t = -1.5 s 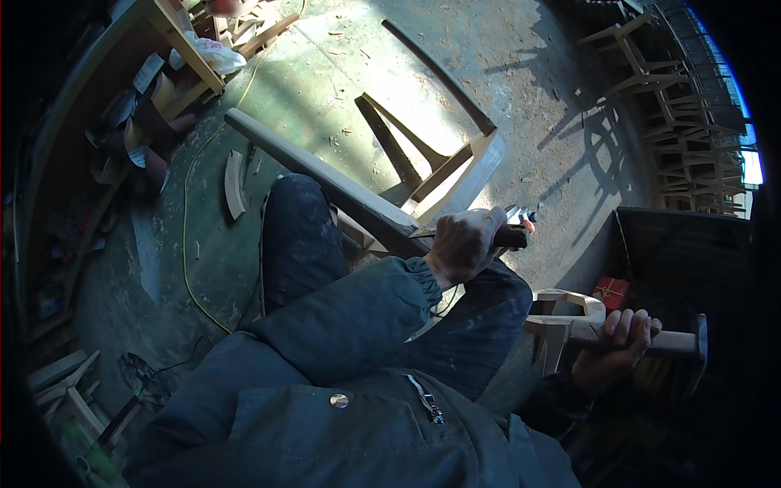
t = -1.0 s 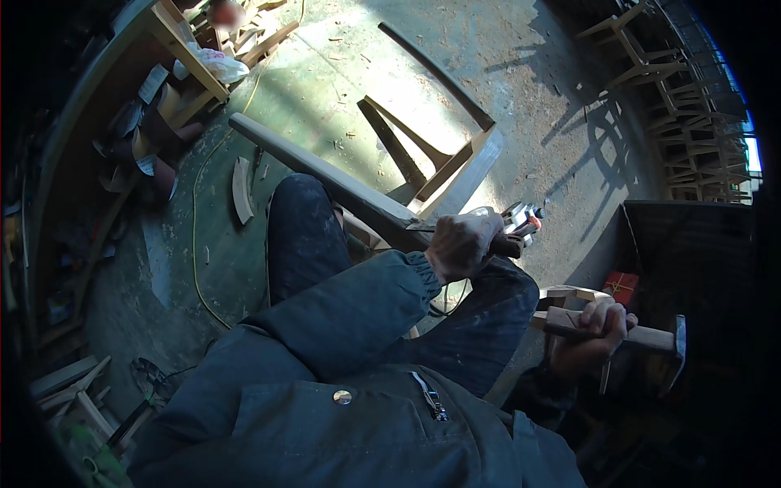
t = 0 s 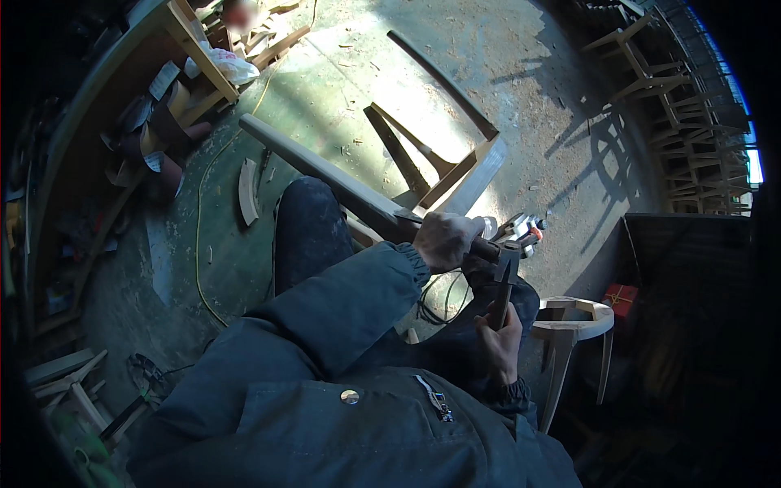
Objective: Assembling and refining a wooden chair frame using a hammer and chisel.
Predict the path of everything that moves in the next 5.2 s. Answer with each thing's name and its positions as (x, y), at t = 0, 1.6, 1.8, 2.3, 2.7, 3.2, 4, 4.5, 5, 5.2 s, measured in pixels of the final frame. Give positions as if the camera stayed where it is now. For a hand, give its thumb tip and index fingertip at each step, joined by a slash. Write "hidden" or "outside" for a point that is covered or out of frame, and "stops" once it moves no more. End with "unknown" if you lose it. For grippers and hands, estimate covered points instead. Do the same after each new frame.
claw hammer with wooden handle: (503, 298) (645, 327) (523, 289) (517, 295) (511, 293) (548, 301) (559, 295) (525, 298) (518, 293) (523, 299)
wide chisel with dark handle: (450, 237) (471, 236) (469, 242) (463, 249) (451, 237) (466, 238) (470, 234) (461, 236) (458, 239) (466, 245)
left hand: (491, 246)/(477, 235) (515, 245)/(498, 235) (506, 250)/(492, 241) (498, 255)/(489, 247) (491, 244)/(478, 234) (512, 248)/(496, 240) (502, 239)/(492, 232) (492, 242)/(485, 236) (499, 254)/(492, 250) (504, 253)/(500, 249)
right hand: (485, 316)/(496, 310) (591, 301)/(603, 297) (510, 308)/(521, 305) (492, 308)/(501, 306) (492, 311)/(503, 308) (510, 312)/(522, 311) (516, 290)/(527, 292) (482, 312)/(492, 310) (480, 315)/(490, 311) (490, 317)/(500, 313)

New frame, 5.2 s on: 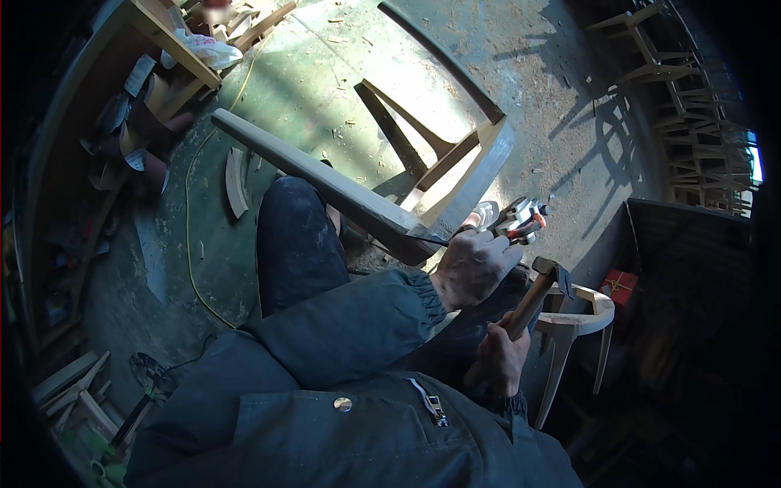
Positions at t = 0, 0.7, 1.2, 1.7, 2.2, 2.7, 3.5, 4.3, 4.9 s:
claw hammer with wooden handle: (527, 307) (541, 284) (555, 315) (535, 325) (580, 287) (579, 277) (534, 299) (542, 316) (549, 320)
wide chisel with dark handle: (471, 254) (472, 241) (468, 248) (485, 280) (487, 238) (486, 239) (475, 249) (477, 259) (470, 257)
left hand: (511, 265)/(507, 261) (519, 236)/(516, 220) (510, 256)/(498, 248) (527, 300)/(527, 291) (533, 245)/(524, 226) (530, 238)/(524, 223) (522, 255)/(511, 243) (522, 268)/(517, 263) (510, 269)/(500, 262)
right hand: (492, 325)/(503, 320) (521, 301)/(531, 300) (499, 315)/(511, 314) (505, 331)/(513, 330) (541, 303)/(554, 297) (543, 308)/(553, 296) (508, 319)/(516, 318) (502, 329)/(515, 326) (504, 325)/(511, 324)

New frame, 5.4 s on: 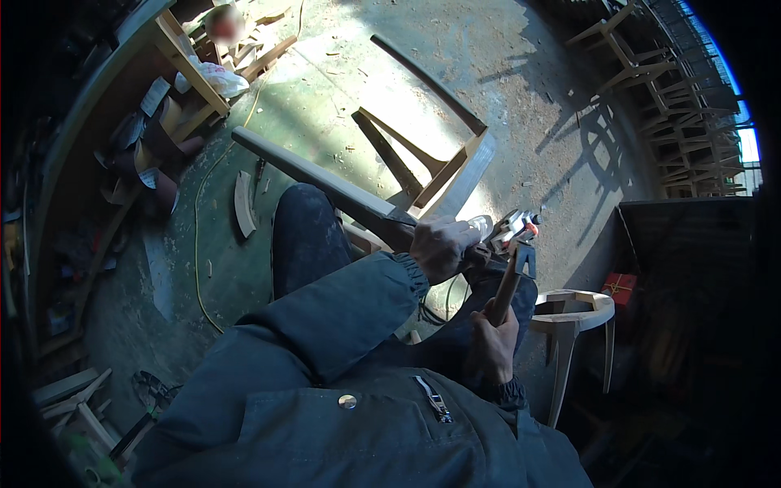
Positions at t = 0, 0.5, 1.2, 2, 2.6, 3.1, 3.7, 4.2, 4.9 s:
claw hammer with wooden handle: (504, 294) (485, 283) (474, 280) (475, 285) (483, 284) (484, 285) (489, 285) (491, 285) (485, 289)
wide chisel with dark handle: (439, 239) (312, 205) (367, 242) (451, 201) (450, 194) (450, 184) (475, 157) (426, 178) (395, 240)
square wooden chair frame: (404, 194) (404, 194) (400, 184) (447, 162) (456, 158) (453, 154) (456, 162) (456, 157) (404, 193)
left hand: (484, 246)/(478, 242) (285, 171)/(296, 186) (379, 248)/(373, 232) (477, 210)/(465, 198) (470, 199)/(460, 200) (468, 194)/(461, 193) (502, 161)/(475, 164) (426, 190)/(427, 175) (398, 253)/(398, 234)
right hand: (477, 314)/(486, 311) (467, 282)/(470, 283) (457, 276)/(460, 280) (461, 287)/(462, 293) (469, 288)/(471, 289) (472, 289)/(473, 292) (475, 288)/(474, 289) (479, 285)/(479, 289) (478, 281)/(478, 284)

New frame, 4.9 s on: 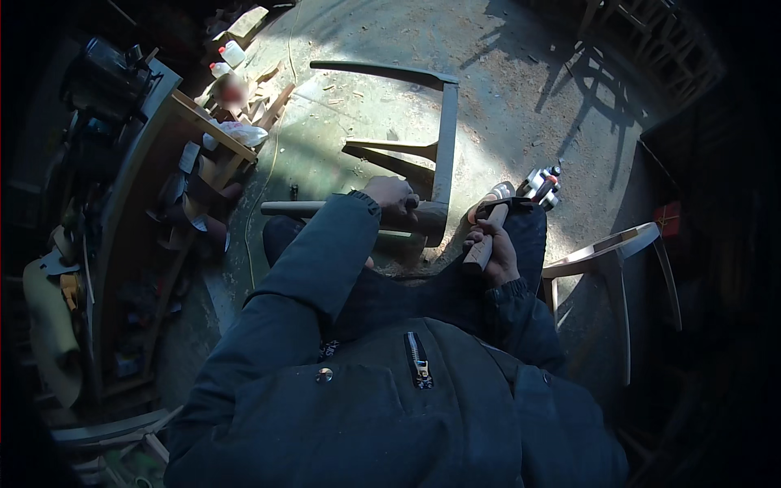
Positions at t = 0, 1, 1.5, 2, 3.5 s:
claw hammer with wooden handle: (492, 227) (561, 232) (564, 196) (552, 179) (564, 227)
wide chisel with dark handle: (404, 210) (471, 198) (463, 188) (461, 200) (456, 202)
left hand: (408, 219)/(407, 205) (504, 193)/(496, 179) (492, 173)/(481, 164) (491, 184)/(478, 179) (490, 190)/(479, 193)
right hand: (482, 221)/(483, 225) (535, 247)/(547, 241) (540, 214)/(554, 205) (543, 204)/(550, 196) (540, 256)/(549, 246)

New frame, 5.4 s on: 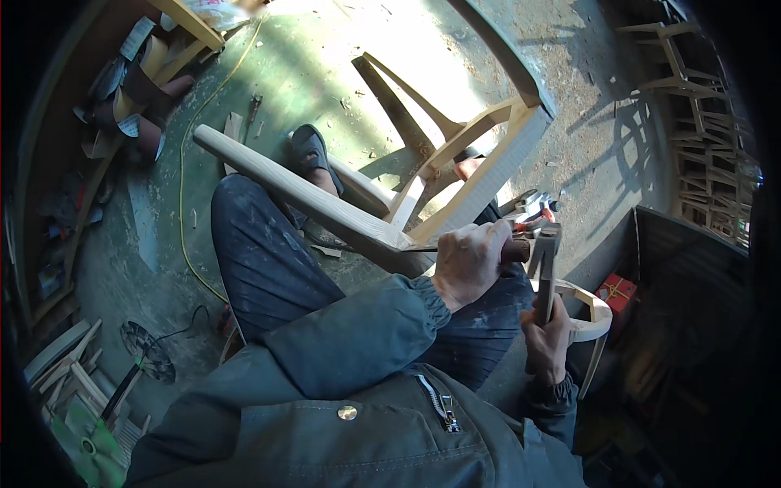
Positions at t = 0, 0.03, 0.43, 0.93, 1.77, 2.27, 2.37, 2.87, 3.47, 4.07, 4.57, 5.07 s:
claw hammer with wooden handle: (545, 283) (556, 283) (531, 301) (557, 314) (543, 312) (612, 329) (583, 325) (539, 299) (492, 311) (540, 293) (587, 305) (511, 295)
wide chisel with dark handle: (470, 250) (470, 245) (462, 252) (458, 250) (475, 264) (466, 246) (467, 246) (457, 250) (446, 250) (463, 251) (467, 237) (447, 250)
left hand: (520, 242)/(506, 232) (516, 245)/(502, 234) (499, 259)/(496, 244) (499, 257)/(492, 247) (519, 275)/(517, 265) (512, 254)/(507, 240) (511, 254)/(505, 239) (496, 253)/(491, 250) (485, 262)/(479, 258) (517, 264)/(511, 246) (512, 248)/(500, 233) (502, 256)/(485, 252)
right hand: (534, 308)/(543, 302) (536, 310)/(545, 303) (508, 324)/(517, 321) (526, 323)/(533, 322) (502, 322)/(512, 321) (564, 317)/(576, 313) (539, 313)/(551, 309) (495, 322)/(505, 320) (467, 333)/(477, 328) (497, 319)/(507, 317) (540, 305)/(554, 298) (492, 319)/(501, 317)

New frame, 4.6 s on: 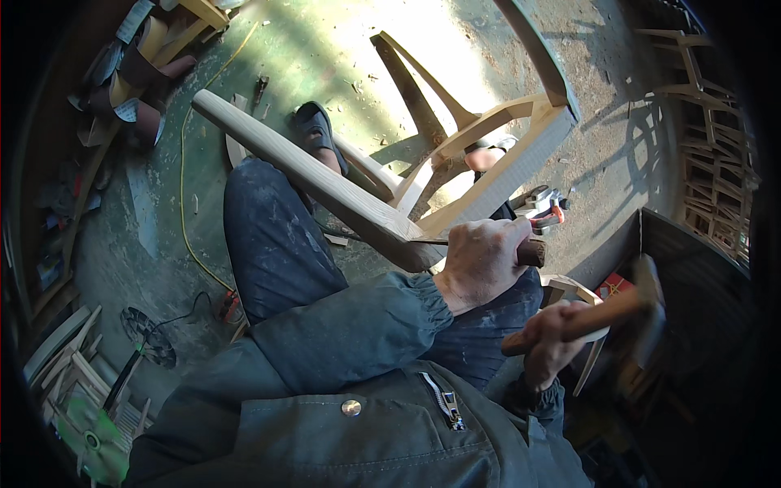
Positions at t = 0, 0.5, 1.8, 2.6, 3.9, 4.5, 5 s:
claw hammer with wooden handle: (594, 320) (520, 303) (514, 312) (502, 303) (484, 328) (486, 310) (494, 310)
wide chisel with dark handle: (482, 248) (462, 259) (461, 273) (454, 247) (343, 213) (339, 185) (406, 73)
square wooden chair frame: (428, 163) (428, 163) (428, 163) (428, 163) (428, 163) (432, 152) (461, 108)
left hand: (527, 261)/(516, 246) (516, 268)/(500, 263) (497, 303)/(493, 292) (504, 267)/(495, 260) (325, 166)/(322, 176) (358, 167)/(336, 172) (454, 74)/(419, 69)
right hand: (550, 317)/(563, 311) (500, 326)/(509, 324) (475, 337)/(486, 331) (472, 329)/(482, 324) (466, 335)/(469, 326) (460, 324)/(464, 317) (470, 326)/(473, 318)

